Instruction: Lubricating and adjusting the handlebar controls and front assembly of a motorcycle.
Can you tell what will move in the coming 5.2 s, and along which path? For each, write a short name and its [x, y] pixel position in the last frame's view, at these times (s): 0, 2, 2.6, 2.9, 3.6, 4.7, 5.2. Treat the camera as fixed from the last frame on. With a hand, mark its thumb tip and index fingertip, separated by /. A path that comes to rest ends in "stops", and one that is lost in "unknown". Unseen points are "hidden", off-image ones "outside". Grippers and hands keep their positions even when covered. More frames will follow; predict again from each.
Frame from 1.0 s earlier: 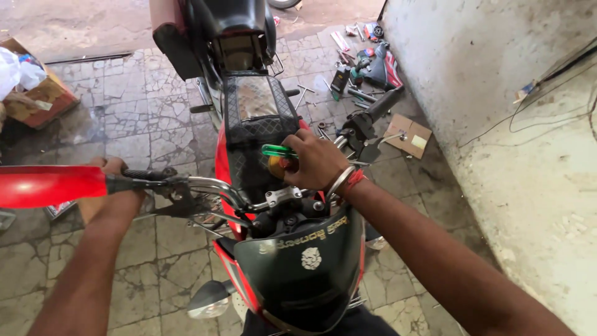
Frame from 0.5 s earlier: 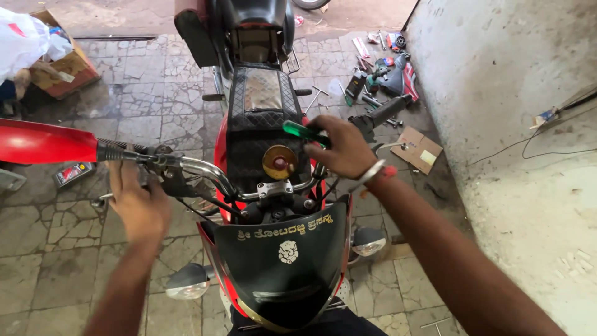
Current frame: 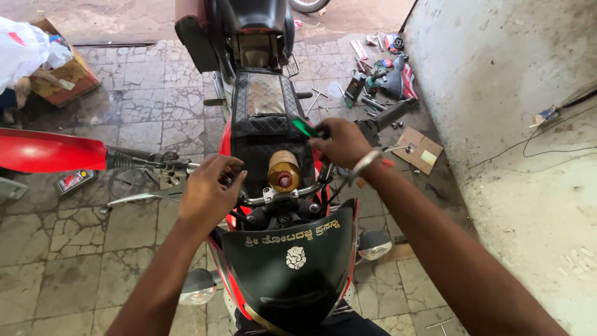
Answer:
green-handled screwdriver: [311, 132] [298, 148] stops
clutch cable with black rubber boot: [379, 167] [379, 167] [379, 167] [379, 167] [379, 167] [362, 185] [360, 216]
left hand: [244, 174]/[238, 163] [369, 127]/[352, 128] [361, 131]/[347, 131] [360, 135]/[346, 136] [369, 145]/[354, 146] [354, 158]/[351, 147] [344, 176]/[361, 172]

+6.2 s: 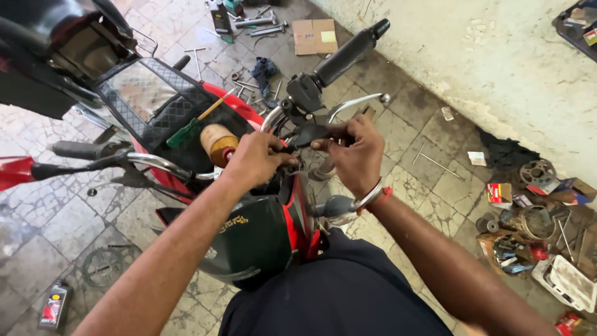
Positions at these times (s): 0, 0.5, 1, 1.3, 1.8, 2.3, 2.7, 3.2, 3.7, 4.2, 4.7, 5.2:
clutch cable with black rubber boot: [304, 136] [305, 137] [295, 145] [293, 143] [284, 146] [280, 148] [294, 176] [299, 155] [295, 150] [291, 146] [291, 154] [295, 167]
left hand: [292, 160]/[281, 152] [292, 162]/[282, 152] [297, 155]/[281, 153] [293, 154]/[279, 153] [291, 159]/[284, 153] [291, 158]/[284, 153] [290, 176]/[282, 164] [297, 145]/[289, 157] [292, 146]/[287, 158] [293, 150]/[288, 152] [289, 160]/[282, 164] [290, 177]/[281, 175]
right hand: [319, 142]/[326, 130] [323, 143]/[324, 130] [311, 141]/[320, 129] [309, 135]/[312, 129] [298, 133]/[301, 125] [287, 139]/[292, 130] [300, 196]/[301, 186] [313, 155]/[305, 152] [301, 145]/[297, 144] [301, 138]/[295, 144] [293, 140]/[292, 147] [304, 152]/[299, 156]

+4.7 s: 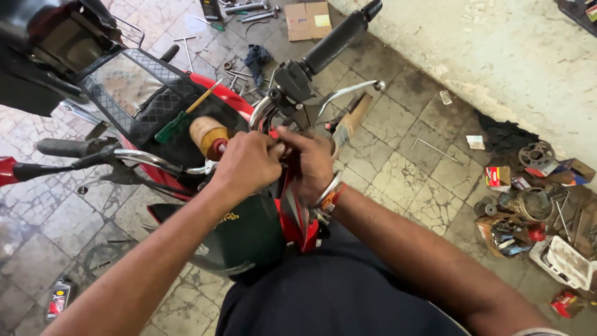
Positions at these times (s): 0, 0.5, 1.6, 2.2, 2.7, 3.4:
clutch cable with black rubber boot: [280, 142] [284, 155] [315, 152] [317, 147] [315, 152] [281, 171]
left hand: [277, 148]/[271, 153] [280, 166]/[270, 164] [322, 100]/[324, 94] [314, 113]/[319, 103] [324, 115]/[322, 106] [286, 194]/[279, 164]
right hand: [281, 127]/[281, 135] [292, 139]/[287, 144] [324, 129]/[312, 135] [326, 125]/[318, 133] [326, 130]/[321, 134] [292, 174]/[289, 163]

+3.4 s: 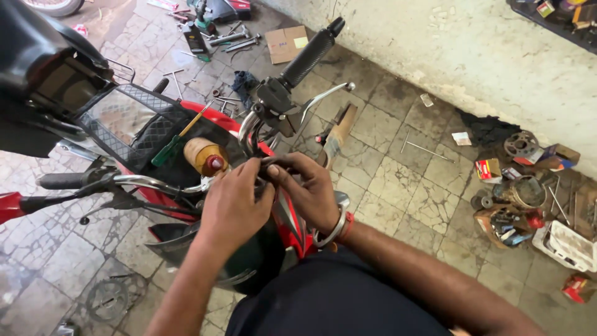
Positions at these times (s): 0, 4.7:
dark patterned rag: [243, 86] [253, 17]
right hand: [274, 172]/[271, 162] [252, 9]/[255, 19]

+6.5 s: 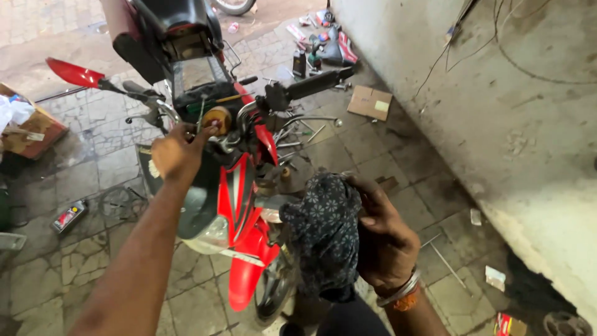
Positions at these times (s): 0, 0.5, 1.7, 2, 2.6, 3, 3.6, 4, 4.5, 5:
dark patterned rag: [325, 233] [239, 179] [208, 123] [204, 127] [232, 163] [202, 139] [218, 135] [218, 149] stops
clutch cable with black rubber boot: [193, 133] [188, 132] [205, 113] [204, 121] [185, 109] [186, 107] [187, 108] [181, 105] [189, 106] [184, 98]
left hand: [213, 131]/[191, 132] [210, 131]/[185, 116] [186, 140]/[210, 94] [188, 140]/[213, 107] [191, 115]/[198, 101] [176, 120]/[193, 97] [181, 118]/[194, 100] [189, 108]/[196, 99] [203, 111]/[203, 104] [192, 100]/[193, 92]
right hand: [375, 221]/[356, 187] [251, 163]/[260, 130] [213, 130]/[198, 106] [205, 133]/[207, 113] [239, 143]/[240, 136] [194, 114]/[205, 106] [209, 117]/[215, 109] [215, 132]/[221, 121] [211, 133]/[232, 148] [210, 126]/[225, 131]

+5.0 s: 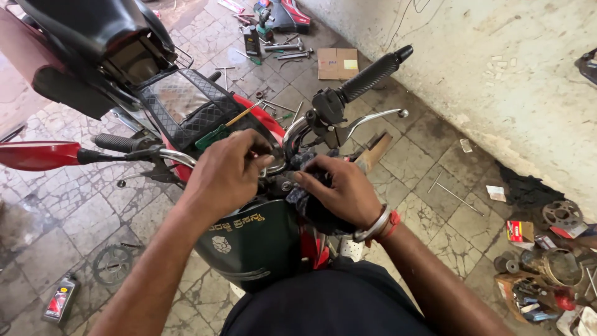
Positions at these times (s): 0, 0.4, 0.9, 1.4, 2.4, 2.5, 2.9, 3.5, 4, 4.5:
dark patterned rag: [315, 201] [315, 200] [335, 142] [339, 146] [338, 145] [338, 151] [358, 173] [337, 145] [334, 154] [340, 152]
left hand: [266, 158]/[261, 148] [273, 156]/[262, 149] [268, 163]/[257, 160] [264, 159]/[252, 159] [262, 156]/[251, 156] [263, 155]/[251, 155] [265, 155]/[253, 155] stops
right hand: [296, 180]/[305, 177] [295, 195]/[302, 189] [335, 158]/[335, 131] [351, 157]/[339, 142] [345, 161]/[337, 150] [345, 171]/[338, 157] [375, 170]/[375, 156] [332, 142]/[349, 133] [345, 141]/[357, 136] [347, 134]/[348, 134]

